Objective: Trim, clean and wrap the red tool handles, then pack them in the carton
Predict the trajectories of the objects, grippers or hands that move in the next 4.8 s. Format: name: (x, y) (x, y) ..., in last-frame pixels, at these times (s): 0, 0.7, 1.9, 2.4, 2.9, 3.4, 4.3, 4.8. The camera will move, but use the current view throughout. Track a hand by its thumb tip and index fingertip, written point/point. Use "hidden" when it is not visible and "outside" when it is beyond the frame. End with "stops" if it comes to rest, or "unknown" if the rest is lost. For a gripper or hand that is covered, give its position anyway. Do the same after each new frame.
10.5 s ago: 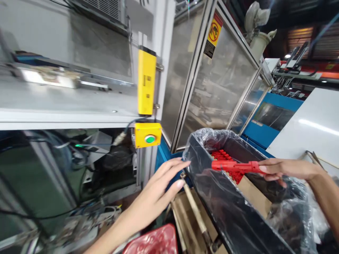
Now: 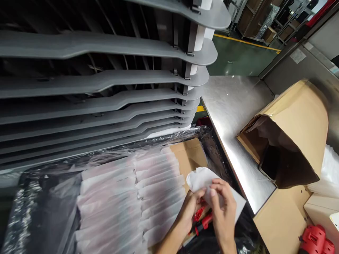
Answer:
red and black tool handle: (204, 223) (204, 223) (220, 211) (215, 212) (220, 209) (210, 204) hidden hidden
white foam sleeve: (215, 190) (198, 180) (197, 163) (209, 166) (214, 182) (204, 188) (210, 203) (198, 217)
left hand: (205, 188)/(206, 184) (201, 183)/(203, 185) (196, 175)/(197, 174) (210, 176)/(208, 179) (212, 191)/(217, 197) (204, 186)/(211, 189) (204, 191)/(211, 196) (188, 251)/(189, 239)
right hand: (212, 191)/(211, 190) (208, 188)/(207, 193) (217, 233)/(220, 230) (217, 231)/(223, 224) (218, 209)/(231, 204) (221, 210)/(226, 203) (229, 209)/(224, 208) (206, 224)/(209, 219)

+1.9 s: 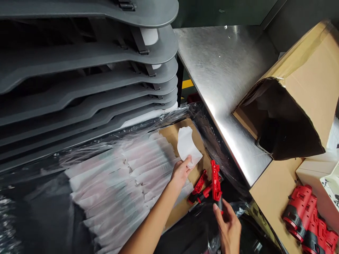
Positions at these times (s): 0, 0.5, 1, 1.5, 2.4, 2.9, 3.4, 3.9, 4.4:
red and black tool handle: (216, 185) (211, 189) (216, 186) (207, 182) hidden hidden hidden hidden hidden
white foam sleeve: (188, 147) (202, 150) (208, 165) (198, 172) (205, 186) (195, 197) (169, 213) (179, 206) (179, 205)
left hand: (190, 157)/(191, 156) (204, 158)/(203, 160) (207, 172)/(213, 175) (199, 167)/(207, 168) (200, 171)/(207, 175) (190, 218)/(190, 209) (172, 216)/(175, 210) (173, 208)/(177, 206) (174, 207)/(176, 205)
right hand: (215, 205)/(217, 199) (214, 205)/(220, 196) (214, 187)/(226, 180) (217, 189)/(222, 179) (225, 187)/(219, 186) (204, 198)/(207, 193) (181, 203)/(185, 198) (200, 197)/(200, 190) (202, 175)/(207, 173)

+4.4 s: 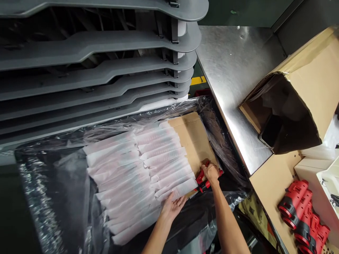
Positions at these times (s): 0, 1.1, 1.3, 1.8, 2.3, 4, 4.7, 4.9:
red and black tool handle: (202, 176) (202, 165) (206, 161) stops
white foam sleeve: hidden hidden hidden hidden (280, 115) (230, 135) (256, 144) (256, 145)
left hand: (176, 192)/(177, 191) (176, 188)/(180, 188) (177, 191)/(181, 191) (185, 201)/(188, 196) (199, 185)/(206, 183) (123, 149)/(141, 138) (210, 156)/(209, 150) (223, 164)/(220, 159)
right hand: (204, 166)/(208, 165) (200, 161)/(205, 157) (223, 155)/(225, 154) (273, 106)/(268, 109) (292, 117)/(277, 120) (208, 152)/(212, 147) (259, 161)/(274, 153) (257, 167)/(253, 163)

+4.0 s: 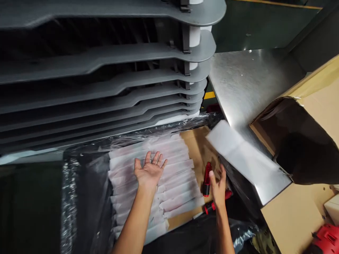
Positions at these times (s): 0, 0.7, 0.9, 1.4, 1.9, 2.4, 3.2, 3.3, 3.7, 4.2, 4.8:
red and black tool handle: (207, 179) (207, 179) (207, 179) (207, 179) (215, 181) (236, 220) (226, 223) (224, 222) (232, 216) (230, 219) (223, 217)
white foam sleeve: (241, 152) (270, 167) (270, 169) (177, 181) (188, 171) (197, 163) (201, 168) (201, 165) (211, 175) (218, 192) (217, 200)
left hand: (138, 158)/(155, 149) (216, 175)/(216, 169) (230, 186)/(228, 179) (187, 186)/(190, 179) (195, 176)/(195, 172) (204, 176)/(205, 174) (201, 172)/(203, 172) (201, 172)/(203, 172) (214, 187)/(217, 191) (214, 194)/(219, 204) (211, 196)/(220, 206)
right hand: (215, 169)/(221, 163) (273, 190)/(294, 182) (271, 196)/(266, 189) (216, 190)/(216, 188) (214, 191)/(218, 192) (228, 239)/(234, 229) (220, 239)/(224, 228) (221, 239)/(224, 228) (221, 227)/(233, 216) (220, 218)/(232, 207) (228, 210)/(224, 213)

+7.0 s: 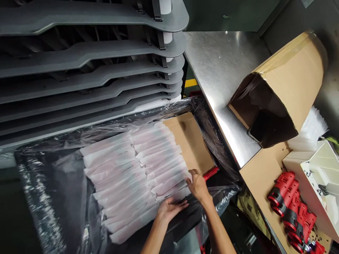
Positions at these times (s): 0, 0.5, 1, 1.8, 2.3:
white foam sleeve: hidden hidden (254, 109) (203, 175) (182, 156)
left hand: (174, 195)/(179, 196) (184, 193)/(187, 184) (193, 177)/(191, 166) (200, 158)/(200, 153) (188, 160)/(189, 157)

